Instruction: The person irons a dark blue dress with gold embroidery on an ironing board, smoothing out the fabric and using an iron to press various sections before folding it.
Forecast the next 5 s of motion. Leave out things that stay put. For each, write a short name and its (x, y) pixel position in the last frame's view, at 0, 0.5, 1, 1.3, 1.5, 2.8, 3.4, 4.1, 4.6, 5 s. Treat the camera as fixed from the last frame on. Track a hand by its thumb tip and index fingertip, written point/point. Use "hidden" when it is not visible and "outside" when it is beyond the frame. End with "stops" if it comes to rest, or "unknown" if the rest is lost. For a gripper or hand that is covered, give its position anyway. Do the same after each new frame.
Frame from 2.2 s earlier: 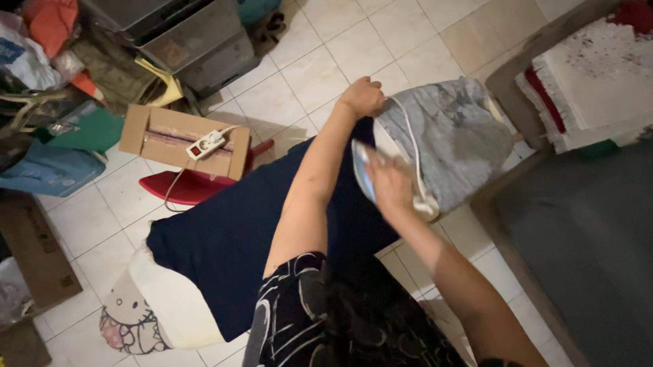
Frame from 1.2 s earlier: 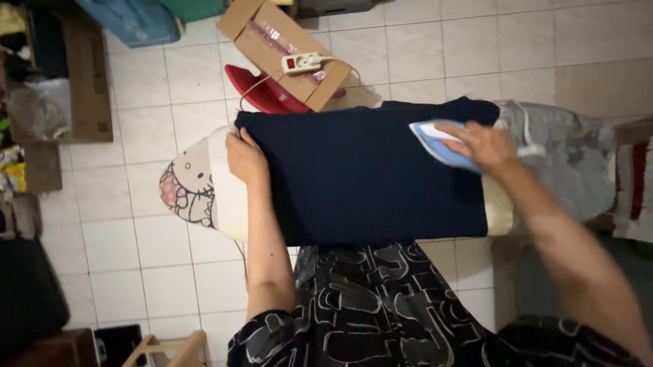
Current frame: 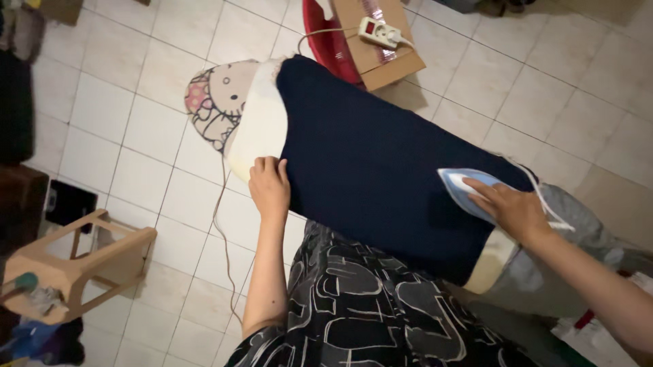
blue and white iron: (477, 194) (324, 118) (355, 156) (316, 117) (341, 168) (353, 122) (417, 133) (434, 178) (548, 183) (542, 200)
dark blue dress: (393, 171) (402, 180) (404, 169) (405, 165) (408, 157) (440, 157) stops
left hand: (284, 157)/(277, 162) (290, 176)/(282, 177) (292, 178)/(288, 178) (292, 174)/(287, 174) (294, 178)/(287, 175) (256, 180)/(255, 175) (312, 120)/(312, 110) (365, 124)/(362, 93) (368, 122)/(359, 92) (326, 137)/(309, 116)
right hand: (469, 194)/(462, 173) (313, 112)/(305, 94) (345, 149)/(338, 130) (305, 104)/(302, 88) (325, 153)/(320, 133) (328, 116)/(326, 98) (402, 116)/(406, 96) (424, 163)/(433, 142) (554, 166)/(570, 159) (550, 182)/(567, 174)

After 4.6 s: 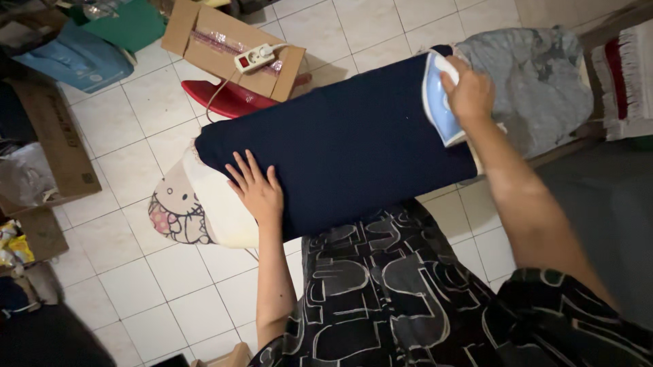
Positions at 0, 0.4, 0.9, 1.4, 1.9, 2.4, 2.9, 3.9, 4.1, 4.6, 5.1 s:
blue and white iron: (444, 99) (463, 116) (405, 196) (262, 222) (331, 199) (274, 196) (466, 141) (542, 127) stops
dark blue dress: (339, 141) (339, 141) (339, 141) (339, 141) (339, 141) (339, 141) (339, 141) (320, 146) (315, 156) (326, 161) (346, 178)
left hand: (271, 167)/(246, 152) (250, 202)/(225, 197) (237, 234)/(232, 235) (212, 249)/(212, 247) (262, 233)/(254, 235) (239, 241)/(234, 238) (258, 222)/(241, 223) (239, 226)/(233, 234) (230, 229)/(234, 231) (201, 160)/(214, 159) (218, 167)/(198, 157)
right hand: (439, 83)/(446, 67) (447, 96)/(454, 80) (395, 196)/(383, 176) (284, 221)/(271, 212) (394, 175)/(374, 162) (258, 199)/(249, 191) (440, 110)/(447, 90) (434, 165)/(463, 164) (428, 171)/(443, 164) (434, 82)/(415, 87) (445, 100)/(442, 107)

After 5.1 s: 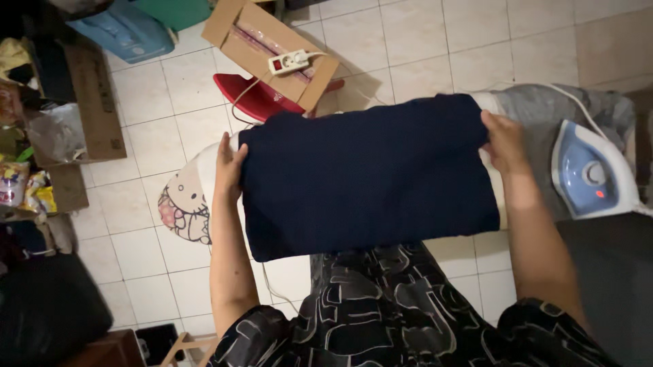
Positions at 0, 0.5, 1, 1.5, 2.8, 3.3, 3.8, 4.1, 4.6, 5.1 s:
blue and white iron: (592, 172) (592, 172) (592, 172) (608, 164) (420, 158) (403, 231) (353, 204) (326, 219) (310, 240) (280, 173)
dark blue dress: (367, 177) (351, 155) (351, 150) (347, 162) stops
left hand: (245, 146)/(228, 133) (242, 235)/(244, 236) (247, 227)/(236, 233) (261, 178)/(238, 167) (308, 158)/(283, 139) (305, 155)/(278, 138) (285, 157)/(262, 144) (247, 179)/(235, 180) (257, 158)/(253, 163) (263, 165)/(263, 169)
right hand: (483, 114)/(478, 121) (486, 199)/(490, 198) (486, 193)/(491, 184) (569, 120)/(587, 94) (435, 141)/(438, 120) (426, 203)/(414, 186) (384, 154)/(373, 135) (378, 163)/(371, 141) (370, 184)/(348, 172) (327, 125)/(323, 106)

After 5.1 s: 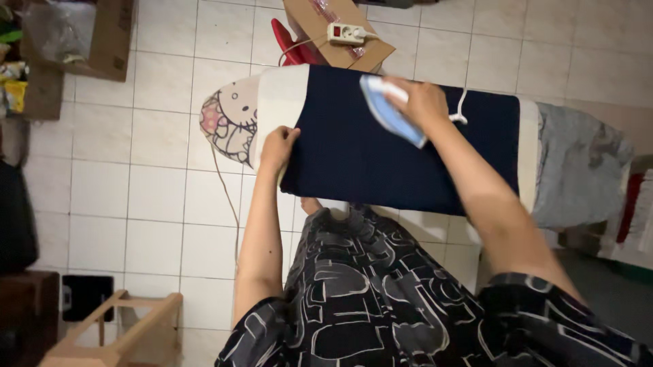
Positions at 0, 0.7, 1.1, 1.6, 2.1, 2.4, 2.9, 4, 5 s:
blue and white iron: (394, 108) (364, 105) (354, 156) (316, 138) (309, 133) (317, 122) (332, 177) (414, 173) (403, 179)
dark blue dress: (406, 143) (406, 143) (406, 143) (410, 159) (406, 163) (409, 152) stops
left hand: (297, 128)/(291, 134) (302, 135)/(299, 141) (301, 186)/(294, 181) (306, 214)/(296, 205) (295, 229)/(290, 223) (273, 227)/(270, 219) (251, 208)/(248, 200) (215, 204)/(211, 196) (292, 121)/(285, 120)
right hand: (386, 103)/(387, 85) (363, 99)/(365, 80) (360, 169)/(343, 157) (340, 172)/(330, 153) (333, 168)/(325, 151) (325, 156)/(320, 137) (321, 188)/(322, 167) (397, 182)/(394, 158) (397, 182)/(399, 169)

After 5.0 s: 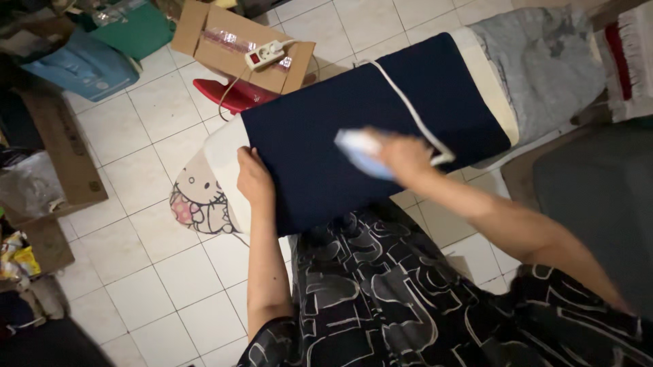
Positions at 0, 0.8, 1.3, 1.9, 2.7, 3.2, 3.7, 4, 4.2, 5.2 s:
blue and white iron: (373, 154) (366, 161) (458, 127) (539, 71) (544, 86) (544, 86) (544, 86) (544, 86) (544, 86) (531, 75)
dark blue dress: (369, 133) (369, 133) (369, 133) (336, 118) (324, 143) (332, 147) (332, 135) (331, 132) (327, 134) (311, 129)
left hand: (254, 149)/(249, 150) (254, 142)/(249, 145) (237, 154)/(231, 159) (231, 205)/(227, 210) (179, 178)/(197, 178) (204, 131)/(213, 132) (230, 218)/(230, 223) (214, 235)/(207, 249) (212, 234)/(207, 240) (198, 230)/(179, 227)
right hand: (381, 153)/(377, 139) (351, 159)/(352, 139) (449, 114)/(457, 96) (538, 60)/(560, 47) (471, 79)/(460, 94) (421, 49)/(417, 53) (463, 150)/(479, 151) (479, 148)/(481, 149) (479, 144)/(483, 144) (531, 68)/(558, 38)

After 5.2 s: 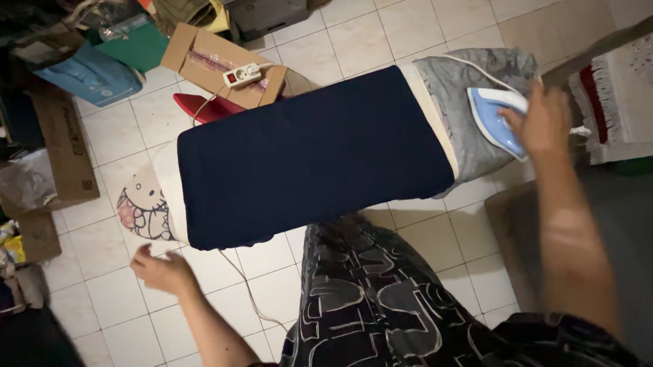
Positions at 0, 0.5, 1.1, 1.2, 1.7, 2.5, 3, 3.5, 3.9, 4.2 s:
blue and white iron: (502, 121) (391, 155) (412, 134) (415, 172) (368, 112) (334, 169) (308, 108) (327, 147) (312, 190) (272, 145)
left hand: (174, 248)/(154, 244) (241, 163)/(216, 152) (248, 167)/(222, 154) (247, 166)/(222, 154) (432, 256)/(439, 258) (391, 235)/(389, 245) (226, 154)/(212, 159) (249, 148)/(245, 156) (251, 142)/(248, 147) (276, 186)/(265, 196)
right hand: (504, 114)/(528, 89) (396, 146)/(396, 126) (414, 123)/(415, 106) (419, 161)/(418, 143) (379, 100)/(373, 81) (351, 161)/(336, 148) (322, 94)/(318, 78) (345, 133)/(343, 113) (332, 187)/(314, 176) (289, 128)/(285, 112)

